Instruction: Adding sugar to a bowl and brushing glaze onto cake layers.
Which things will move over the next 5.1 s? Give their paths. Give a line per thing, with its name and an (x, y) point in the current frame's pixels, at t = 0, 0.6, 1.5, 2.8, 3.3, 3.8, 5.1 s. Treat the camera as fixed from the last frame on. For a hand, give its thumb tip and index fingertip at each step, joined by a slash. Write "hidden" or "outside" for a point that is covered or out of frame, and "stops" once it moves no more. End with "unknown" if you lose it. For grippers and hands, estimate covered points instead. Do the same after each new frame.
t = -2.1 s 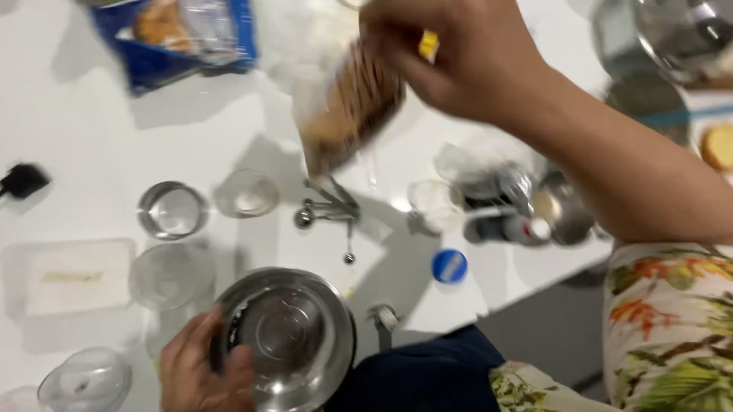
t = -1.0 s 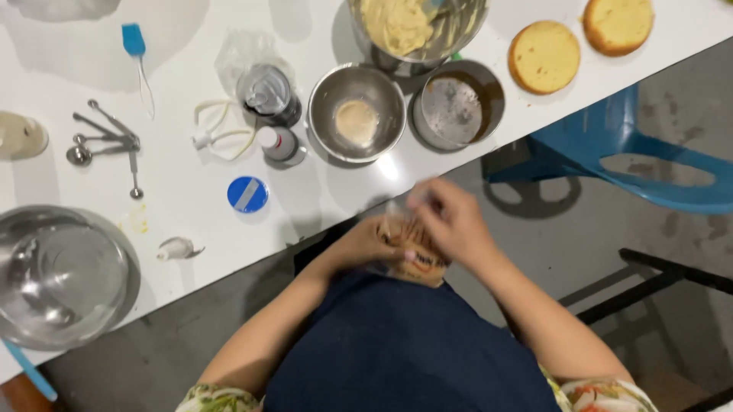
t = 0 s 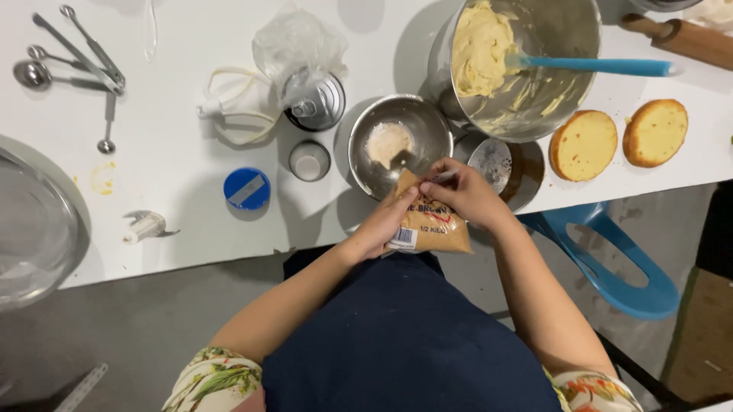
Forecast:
bag of brown sugar: (429, 220) (435, 219) (434, 217) outside outside outside outside
small steel bowl: (400, 145) (400, 145) (400, 145) (400, 145) (400, 145) (400, 145) (382, 178)
blue pastry brush with clear handle: (150, 25) (150, 25) (150, 25) (150, 25) (150, 25) outside (410, 253)
left hand: (412, 187)/(422, 182) (414, 184)/(429, 191) (430, 196)/(440, 191) (188, 186)/(130, 134) (142, 42)/(107, 21) outside (374, 210)/(375, 184)
right hand: (422, 187)/(426, 179) (424, 182)/(430, 176) (434, 184)/(439, 180) outside outside (358, 114)/(344, 85) (393, 184)/(395, 178)

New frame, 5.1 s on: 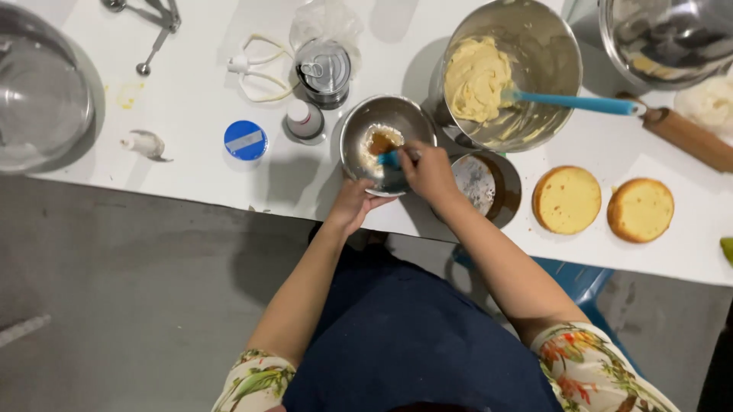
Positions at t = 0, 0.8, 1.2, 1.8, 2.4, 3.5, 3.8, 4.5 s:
small steel bowl: (387, 144) (379, 168) (372, 185) (430, 206) (536, 195) (528, 204) (493, 199) (480, 190)
blue pastry brush with clear handle: (401, 154) (368, 225) (385, 260) (442, 296) (585, 273) (614, 271) (607, 247) (573, 249)
left hand: (374, 181)/(379, 163) (364, 208)/(354, 175) (353, 222)/(340, 191) (402, 238)/(408, 212) (510, 233)/(494, 194) (503, 228)/(496, 201) (463, 229)/(451, 199) (451, 223)/(424, 183)
right hand: (396, 152)/(399, 149) (372, 164)/(374, 154) (378, 187)/(382, 178) (429, 209)/(431, 198) (539, 195)/(538, 183) (555, 211)/(541, 209) (538, 198)/(537, 188) (511, 203)/(509, 193)

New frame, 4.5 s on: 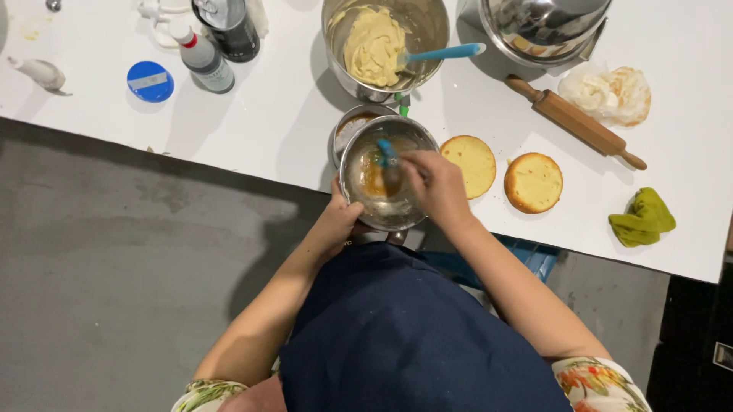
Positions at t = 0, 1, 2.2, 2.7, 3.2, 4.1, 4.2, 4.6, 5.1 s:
small steel bowl: (389, 173) (390, 152) (404, 163) (399, 161) (389, 152) (399, 151) (406, 153) (400, 143) (397, 148)
blue pastry brush with clear handle: (397, 161) (403, 137) (434, 166) (398, 175) (437, 136) (398, 172) (406, 148) (418, 168) (397, 139)
left hand: (364, 205)/(345, 172) (368, 193)/(342, 150) (387, 202)/(357, 167) (382, 202)/(358, 169) (379, 195)/(355, 166) (389, 196)/(352, 161) (395, 199)/(365, 161) (392, 191)/(361, 158) (388, 197)/(356, 162)
right hand: (405, 174)/(404, 166) (414, 152)/(418, 146) (435, 170)/(438, 166) (419, 170)/(419, 162) (449, 151)/(452, 142) (419, 174)/(418, 162) (420, 162)/(420, 148) (428, 166)/(426, 159) (414, 141)/(420, 133)

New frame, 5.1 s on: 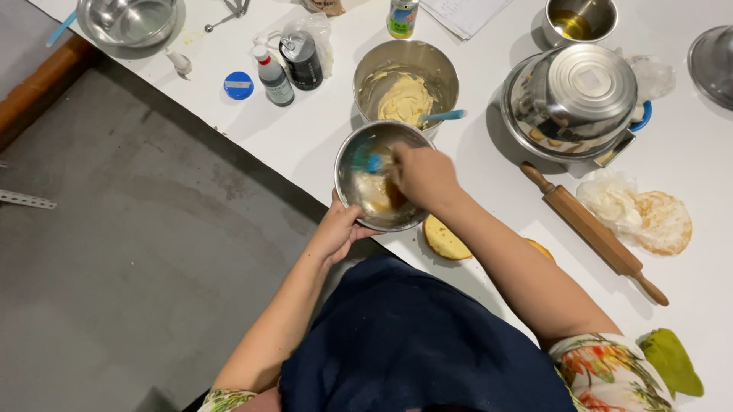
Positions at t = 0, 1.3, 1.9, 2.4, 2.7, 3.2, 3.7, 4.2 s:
small steel bowl: (387, 175) (388, 181) (387, 186) (384, 186) (381, 188) (400, 214) (393, 234) (378, 238)
blue pastry brush with clear handle: (386, 165) (395, 159) (402, 202) (406, 171) (411, 180) (414, 223) (484, 218) (482, 228)
left hand: (365, 210)/(353, 180) (363, 220)/(363, 189) (360, 223)/(360, 192) (358, 223)/(362, 196) (354, 225)/(359, 199) (373, 241)/(370, 210) (370, 254)/(361, 231) (355, 260)/(353, 243)
right hand: (399, 170)/(408, 167) (401, 174)/(394, 163) (405, 191)/(399, 184) (409, 172)/(407, 165) (415, 178)/(411, 174) (425, 212)/(422, 208) (516, 218)/(507, 218) (488, 226)/(487, 225)

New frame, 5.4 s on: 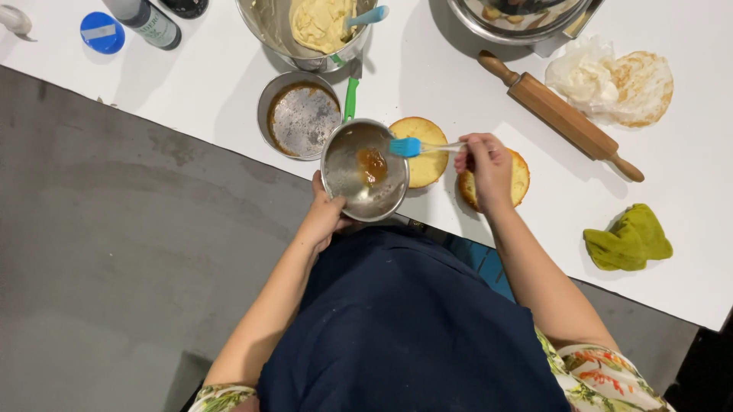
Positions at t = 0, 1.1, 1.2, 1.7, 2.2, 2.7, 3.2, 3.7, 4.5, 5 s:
small steel bowl: (364, 171) (340, 191) (342, 191) (348, 182) (365, 174) (342, 178) (339, 182) (375, 174) (337, 185) (324, 179)
blue pastry brush with clear handle: (429, 147) (418, 152) (440, 138) (430, 159) (425, 163) (463, 149) (431, 165) (406, 176) (430, 164) (425, 169)
left hand: (345, 200)/(317, 169) (321, 222)/(306, 197) (322, 223)/(306, 196) (329, 210)/(305, 183) (342, 204)/(316, 172) (323, 208)/(296, 176) (318, 212)/(295, 181) (350, 200)/(325, 167) (318, 211)/(294, 183) (306, 208)/(287, 182)
right hand: (469, 140)/(458, 142) (430, 160)/(428, 153) (448, 145)/(446, 140) (437, 164)/(435, 160) (454, 155)/(446, 156) (466, 156)/(465, 151) (440, 173)/(439, 165) (410, 181)/(407, 174) (454, 161)/(448, 160) (436, 169)/(435, 167)

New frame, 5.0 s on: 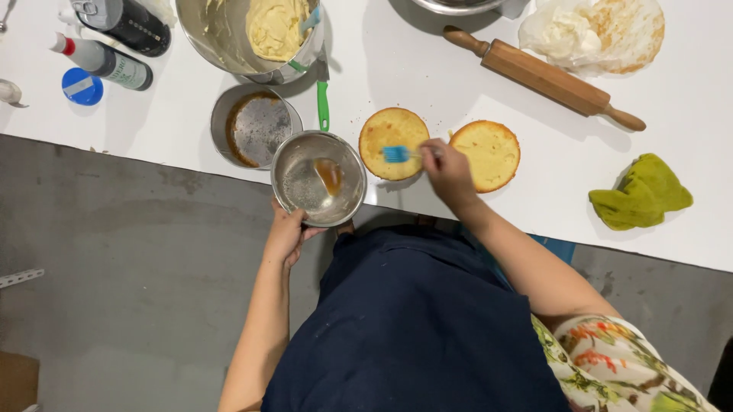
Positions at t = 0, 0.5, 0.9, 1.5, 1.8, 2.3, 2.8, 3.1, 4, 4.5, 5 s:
small steel bowl: (318, 179) (346, 166) (339, 162) (326, 164) (325, 165) (355, 160) (321, 165) (319, 166) (357, 163) (339, 167) (331, 165)
blue pastry brush with clear handle: (415, 153) (379, 168) (421, 151) (417, 156) (445, 153) (386, 155) (409, 160) (406, 155) (393, 160) (445, 161) (436, 170)
left hand: (305, 211)/(283, 188) (327, 195)/(297, 172) (323, 193)/(290, 168) (310, 198)/(278, 171) (308, 196)/(275, 172) (335, 191)/(305, 163) (303, 198)/(272, 171) (303, 200)/(271, 173) (337, 194)/(307, 163) (320, 197)/(288, 170) (314, 197)/(283, 169)
right hand: (426, 152)/(425, 150) (379, 169)/(378, 163) (455, 135)/(444, 139) (440, 147)/(434, 150) (456, 142)/(453, 144) (404, 147)/(399, 147) (431, 146)/(426, 150) (426, 143)/(421, 145) (403, 155)/(399, 155) (456, 147)/(455, 150) (443, 160)/(442, 160)

